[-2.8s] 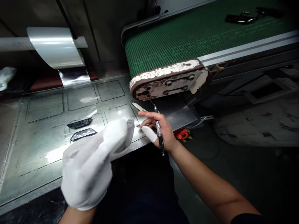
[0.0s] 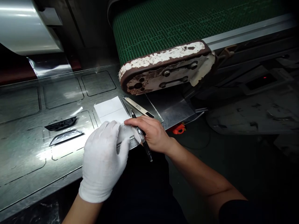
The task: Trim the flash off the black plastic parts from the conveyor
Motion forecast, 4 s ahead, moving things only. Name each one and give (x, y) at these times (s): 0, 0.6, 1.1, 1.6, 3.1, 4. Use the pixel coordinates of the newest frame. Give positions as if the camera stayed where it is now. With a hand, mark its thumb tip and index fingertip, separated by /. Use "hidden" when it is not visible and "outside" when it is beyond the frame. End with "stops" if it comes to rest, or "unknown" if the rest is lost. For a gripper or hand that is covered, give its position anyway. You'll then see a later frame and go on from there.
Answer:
black pen: (143, 138) (143, 136) (141, 138) (141, 139) (153, 134) (152, 137)
right hand: (131, 137)/(125, 125) (133, 133)/(127, 119) (133, 131)/(124, 124) (130, 136)/(124, 123) (132, 136)/(128, 132) (131, 141)/(128, 138)

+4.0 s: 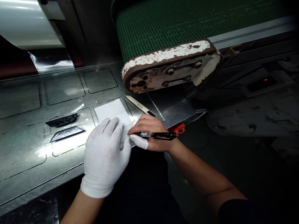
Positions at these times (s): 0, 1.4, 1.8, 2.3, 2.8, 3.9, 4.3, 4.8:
black pen: (153, 135) (151, 133) (154, 131) (154, 132) (154, 131) (155, 130) (153, 135) (155, 126)
left hand: (124, 135)/(126, 132) (125, 135)/(126, 130) (125, 135)/(126, 130) (124, 136)/(126, 130) (125, 135)/(126, 130) (126, 136)/(126, 131) (127, 135)/(126, 130) (129, 137)/(125, 130)
right hand: (133, 139)/(129, 135) (133, 136)/(130, 131) (133, 138)/(133, 134) (134, 137)/(132, 134) (134, 137)/(133, 134) (135, 133)/(133, 130) (137, 130)/(129, 121) (135, 125)/(129, 116)

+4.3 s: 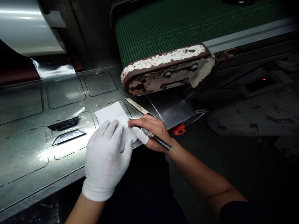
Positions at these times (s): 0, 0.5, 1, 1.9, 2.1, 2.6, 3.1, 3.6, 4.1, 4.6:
black pen: (153, 137) (154, 128) stops
left hand: (127, 137)/(126, 132) (130, 139)/(126, 133) (125, 137)/(125, 132) (125, 137)/(125, 131) (125, 137)/(124, 127) stops
right hand: (137, 132)/(129, 124) (135, 127)/(128, 118) (135, 129)/(136, 129) (135, 130)/(135, 130) (134, 131)/(134, 131) (136, 130)/(136, 131) stops

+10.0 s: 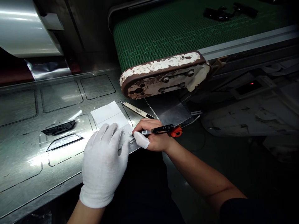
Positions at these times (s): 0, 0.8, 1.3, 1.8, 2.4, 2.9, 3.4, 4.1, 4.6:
black pen: (152, 131) (153, 130) (156, 132) (152, 140) (152, 142) (151, 144) (152, 145) (153, 142) (155, 133)
right hand: (134, 135)/(135, 136) (135, 134)/(136, 135) (135, 130)/(131, 124) (137, 135)/(133, 129) (138, 138)/(134, 129) (137, 140)/(134, 131) (140, 138)/(135, 133) (140, 136)/(134, 125) (133, 134)/(130, 130)

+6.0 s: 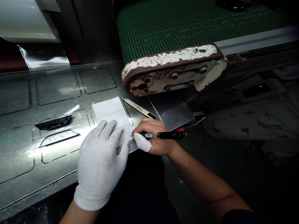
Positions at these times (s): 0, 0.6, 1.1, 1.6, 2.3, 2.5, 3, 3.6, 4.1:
black pen: (157, 135) (155, 142) (153, 145) (154, 145) (156, 133) stops
right hand: (134, 137)/(133, 137) (135, 134)/(128, 126) (141, 136)/(130, 128) (139, 136)/(130, 128) (133, 133)/(130, 129) (134, 134)/(133, 135) (132, 137)/(133, 138) (134, 132)/(134, 135) (134, 131)/(133, 134)

